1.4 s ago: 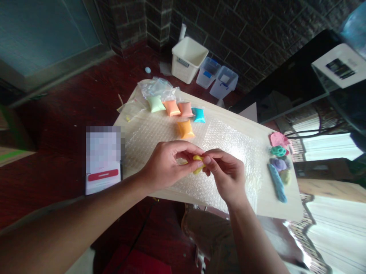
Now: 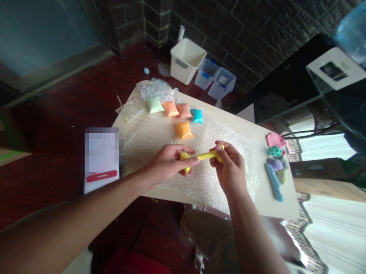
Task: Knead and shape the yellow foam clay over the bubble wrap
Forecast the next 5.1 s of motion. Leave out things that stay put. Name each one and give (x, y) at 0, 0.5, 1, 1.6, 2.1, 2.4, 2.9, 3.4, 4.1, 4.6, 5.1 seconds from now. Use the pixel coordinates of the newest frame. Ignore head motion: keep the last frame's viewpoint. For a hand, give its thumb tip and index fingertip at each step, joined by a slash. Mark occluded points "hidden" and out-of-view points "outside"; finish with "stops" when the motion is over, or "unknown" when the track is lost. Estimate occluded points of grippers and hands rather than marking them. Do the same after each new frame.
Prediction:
yellow foam clay: (202, 157) (201, 155) (198, 156) (197, 161) (201, 155) (202, 153) (201, 152) (200, 148) (202, 150) (202, 152) (201, 155)
left hand: (201, 161)/(199, 156) (200, 159)/(198, 148) (199, 157)/(198, 148) (203, 162)/(202, 150) (204, 161)/(201, 145) (205, 162)/(208, 150) (204, 164)/(207, 154) (203, 165)/(207, 158) (203, 165)/(211, 159) (205, 164)/(211, 156) (204, 162)/(205, 154)
right hand: (215, 146)/(214, 145) (217, 145)/(213, 144) (217, 146)/(211, 145) (209, 157)/(207, 153) (208, 161)/(208, 153) (204, 165)/(210, 152) (205, 164)/(207, 157) (206, 164)/(206, 160) (206, 162)/(209, 159) (206, 161)/(208, 157) (205, 163)/(207, 155)

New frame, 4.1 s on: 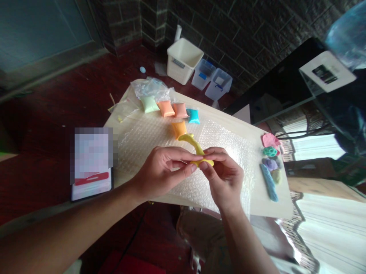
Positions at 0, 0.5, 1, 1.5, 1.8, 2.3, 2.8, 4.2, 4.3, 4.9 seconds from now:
yellow foam clay: (197, 151) (197, 153) (196, 156) (198, 156) (199, 158) (197, 156) (197, 157) (192, 160) (192, 160) (195, 161)
left hand: (199, 167)/(207, 160) (200, 166)/(206, 157) (199, 163)/(201, 155) (200, 164)/(204, 153) (200, 169)/(205, 155) (197, 166)/(201, 159) (198, 165)/(201, 160) (198, 165)/(198, 162) (197, 165)/(198, 162) (197, 165)/(195, 160)

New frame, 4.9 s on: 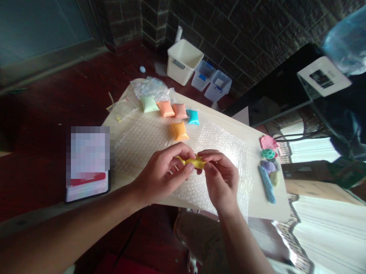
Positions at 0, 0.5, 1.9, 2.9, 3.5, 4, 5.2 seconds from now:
left hand: (197, 166)/(194, 162) (196, 164)/(198, 162) (196, 155)/(194, 149) (201, 166)/(201, 156) (200, 168)/(199, 161) (202, 173)/(197, 151) (196, 154)/(198, 142)
right hand: (205, 164)/(203, 161) (199, 168)/(202, 161) (197, 170)/(203, 161) (204, 163)/(204, 159) (201, 167)/(201, 161) (201, 167)/(199, 164) (198, 177)/(205, 149)

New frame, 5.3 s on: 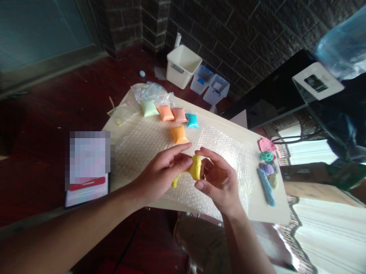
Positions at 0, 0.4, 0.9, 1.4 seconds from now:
yellow foam clay: (191, 169) (190, 169) (188, 172) (184, 177)
left hand: (195, 157)/(194, 144) (194, 157)/(195, 147) (201, 168)/(203, 154) (201, 169)/(202, 156)
right hand: (194, 185)/(202, 151) (192, 179)/(200, 154) (206, 164)/(200, 154) (201, 164)/(195, 157)

